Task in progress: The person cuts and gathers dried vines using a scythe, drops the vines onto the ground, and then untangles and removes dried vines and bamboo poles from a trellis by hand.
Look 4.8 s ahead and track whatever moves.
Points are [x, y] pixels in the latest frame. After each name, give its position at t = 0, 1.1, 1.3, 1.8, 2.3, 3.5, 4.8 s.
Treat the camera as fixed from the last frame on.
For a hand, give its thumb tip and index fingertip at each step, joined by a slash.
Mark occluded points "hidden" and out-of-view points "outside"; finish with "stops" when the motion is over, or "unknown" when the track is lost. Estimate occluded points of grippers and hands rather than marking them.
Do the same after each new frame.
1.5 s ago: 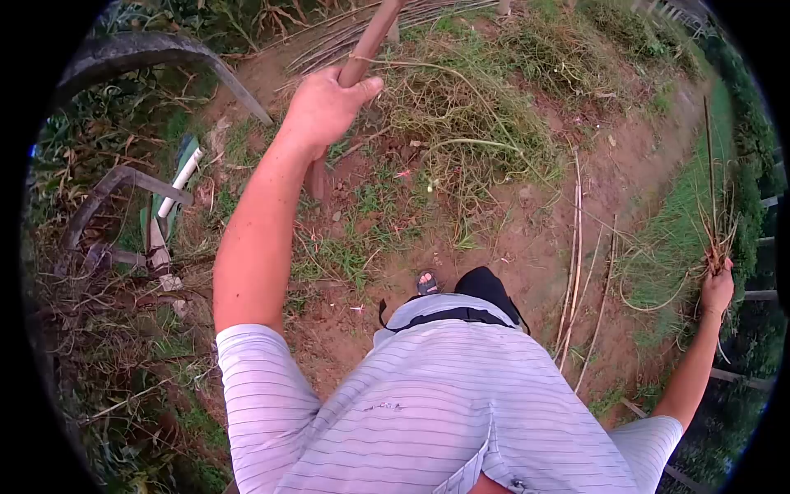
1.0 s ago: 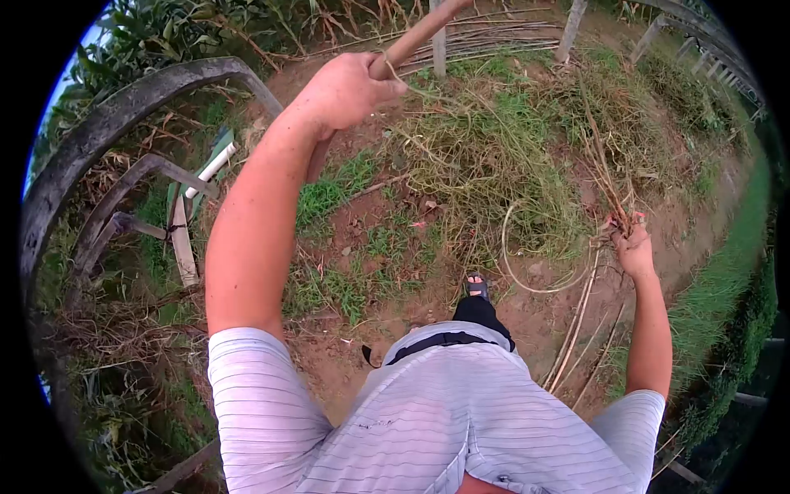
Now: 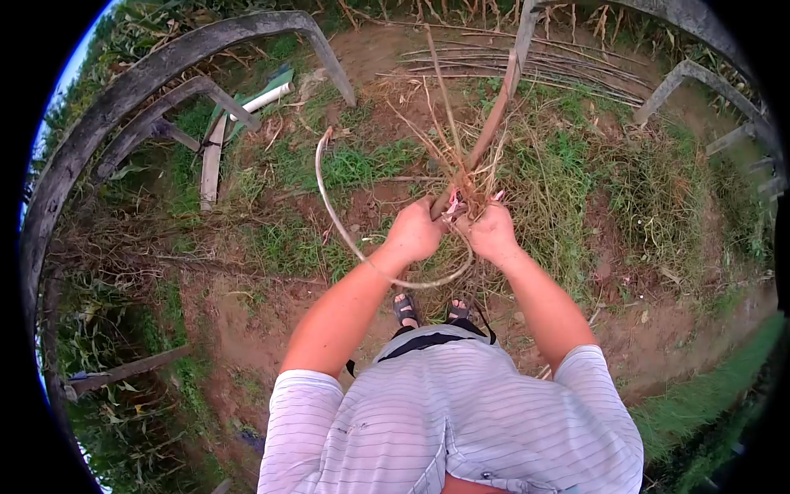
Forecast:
wooden-handled scythe: [475, 154] [331, 385] [324, 394] [305, 419] [300, 466] [220, 415] [236, 320]
small bunch of dried vines: [467, 185] [528, 273] [539, 301] [544, 255] hidden hidden hidden
left hand: [447, 222]/[435, 211] [348, 423]/[343, 421] [342, 428]/[338, 426] [321, 447]/[320, 445] [321, 480]/[324, 481] [231, 429]/[234, 429] [193, 330]/[198, 325]
right hand: [457, 219]/[458, 199] [528, 286]/[537, 292] [543, 304]/[541, 313] [537, 270]/[549, 253] [345, 334]/[349, 332] [244, 323]/[249, 320] [297, 392]/[299, 391]

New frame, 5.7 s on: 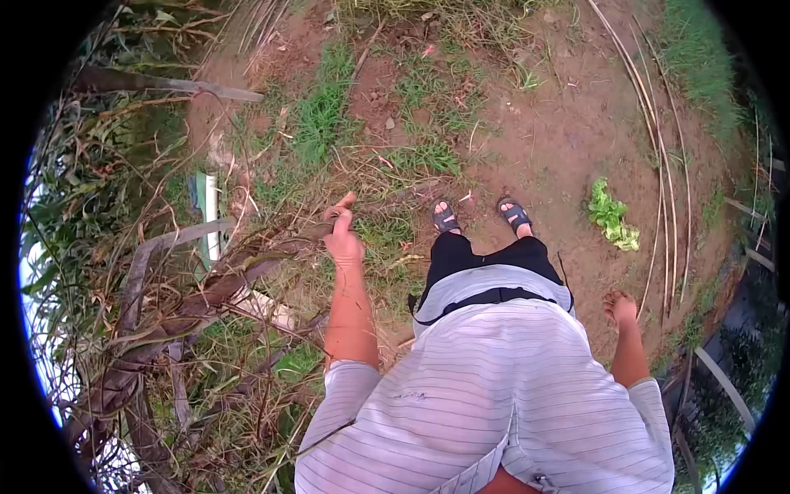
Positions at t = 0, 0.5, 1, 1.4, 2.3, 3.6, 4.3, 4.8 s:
long brown bamboo pole: [290, 245] [235, 244] [218, 273] [219, 324] [107, 354] [264, 293] [302, 280] [326, 276]
tangle of twining dried vines: [173, 321] [173, 321] [173, 321] [173, 321] [83, 341] [176, 312] [239, 313] [239, 313]
left hand: [348, 210]/[347, 206] [258, 231]/[260, 236] [204, 273]/[213, 281] [231, 313]/[245, 318] [120, 412]/[91, 374] [427, 263]/[398, 250] [368, 231]/[371, 228] [364, 242]/[370, 242]
right hand: [612, 289]/[611, 292] [563, 319]/[562, 318] [547, 228]/[548, 221] [495, 237]/[494, 216] [367, 245]/[369, 227] [313, 303]/[323, 270] [502, 144]/[507, 141] [445, 212]/[438, 193]

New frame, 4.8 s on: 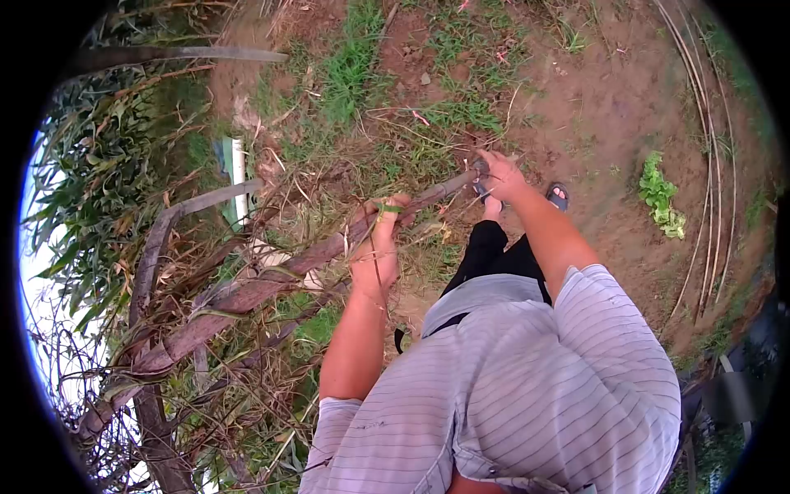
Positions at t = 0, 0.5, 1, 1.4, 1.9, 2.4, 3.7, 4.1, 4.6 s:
long brown bamboo pole: [339, 243] [296, 256] [272, 260] [276, 256] [294, 245] [247, 282] [180, 277] [205, 242] [206, 239]
tangle of twining dried vines: [253, 290] [253, 290] [253, 290] [253, 290] [253, 290] [253, 290] [150, 275] [150, 274] [155, 299]
left hand: [388, 202]/[397, 201] [346, 212]/[358, 209] [333, 228]/[334, 222] [335, 231]/[345, 220] [341, 242]/[337, 227] [344, 297]/[323, 265] [193, 264]/[210, 249] [227, 248]/[252, 230] [280, 304]/[282, 298]
right hand: [487, 172]/[480, 151] [428, 210]/[423, 186] [309, 140]/[330, 175] [446, 138]/[462, 105] [436, 202]/[436, 177] [327, 274]/[325, 250] [458, 65]/[436, 22] [384, 235]/[376, 186] [366, 233]/[366, 209]

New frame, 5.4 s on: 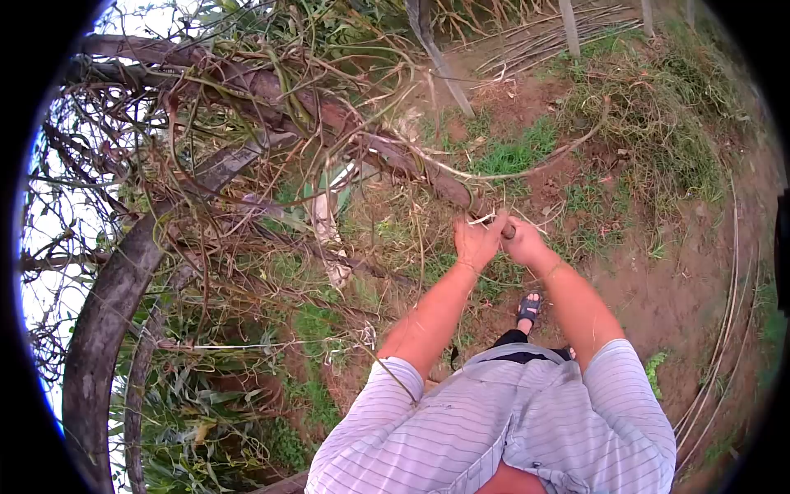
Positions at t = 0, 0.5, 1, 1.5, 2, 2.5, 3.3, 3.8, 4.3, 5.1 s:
long brown bamboo pole: [401, 158] [399, 125] [416, 100] [391, 91] [419, 77] [423, 100] [464, 168] [430, 133] [427, 125] [429, 141]
tangle of twining dried vines: [364, 142] [366, 109] [372, 87] [329, 77] [336, 86] [333, 98] [438, 166] [379, 107] [401, 90] [421, 85]
left hand: [509, 216]/[497, 213] [499, 198]/[492, 198] [472, 163]/[458, 153] [468, 179]/[460, 174] [512, 210]/[495, 186] [535, 268]/[514, 238] [557, 251]/[554, 252] [526, 200]/[520, 197] [495, 158]/[490, 150] [471, 152]/[477, 139]
right hand: [494, 238]/[501, 232] [499, 243]/[508, 241] [506, 215]/[509, 211] [489, 228]/[501, 227] [541, 262]/[549, 255] [560, 313]/[570, 318] [559, 309]/[566, 312] [545, 266]/[554, 267] [528, 229]/[533, 229] [531, 241]/[539, 241]

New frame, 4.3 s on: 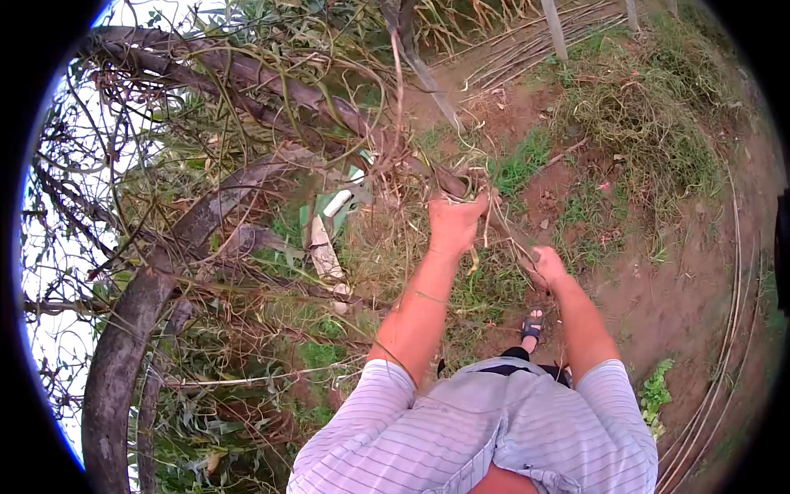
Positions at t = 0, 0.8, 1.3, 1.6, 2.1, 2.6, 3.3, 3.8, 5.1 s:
long brown bamboo pole: [413, 161] [418, 175] [424, 186] [432, 183] [436, 197] [443, 174] [446, 169] [436, 187] [406, 195]
tangle of twining dried vines: [377, 142] [384, 151] [384, 165] [389, 162] [399, 169] [403, 150] [405, 163] [380, 159] [314, 160]
left hand: [487, 198]/[481, 189] [460, 201]/[466, 183] [474, 227]/[476, 207] [476, 220]/[481, 201] [468, 232]/[477, 213] [474, 208]/[474, 190] [495, 232]/[499, 214] [507, 236]/[506, 254] [446, 228]/[453, 216]
right hand: [526, 260]/[531, 259] [530, 272]/[538, 271] [535, 286]/[543, 286] [540, 281]/[548, 280] [540, 299]/[547, 297] [537, 268]/[544, 265] [548, 288]/[555, 288] [546, 315]/[551, 310] [520, 311]/[529, 303]

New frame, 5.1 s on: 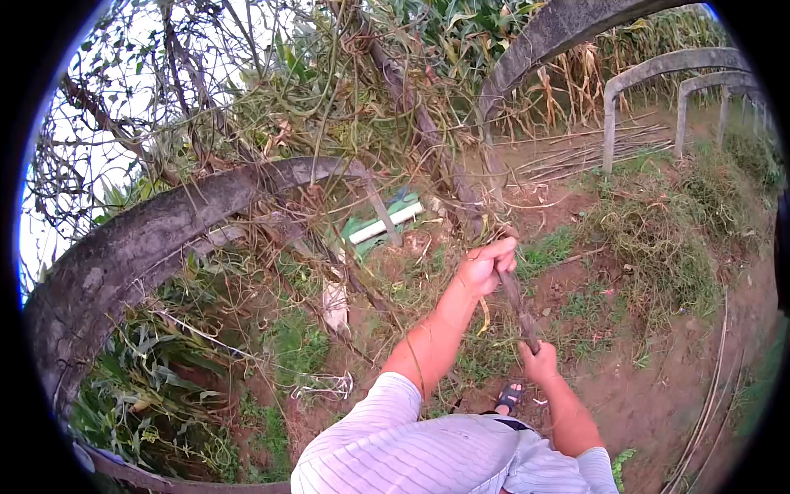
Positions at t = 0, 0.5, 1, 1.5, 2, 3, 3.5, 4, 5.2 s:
long brown bamboo pole: [475, 222] [490, 220] [507, 226] [505, 228] [484, 193] [511, 221] [527, 235] [526, 205] [527, 205]
tangle of twining dried vines: [438, 167] [437, 137] [446, 139] [429, 140] [408, 122] [449, 116] [473, 145] [470, 123] [465, 116]
left hand: [509, 241]/[514, 237] [500, 203]/[503, 196] [513, 209]/[523, 205] [508, 267]/[512, 235] [473, 161]/[486, 171] [487, 158]/[502, 153] [512, 214]/[525, 206] [495, 155]/[507, 159] [496, 156]/[497, 155]
right hand: [522, 347]/[530, 344] [530, 352]/[537, 359] [537, 361]/[544, 369] [534, 327]/[545, 339] [553, 309]/[567, 320] [543, 342]/[559, 352] [552, 333]/[555, 333] [563, 340]/[578, 337] [567, 359]/[585, 357]

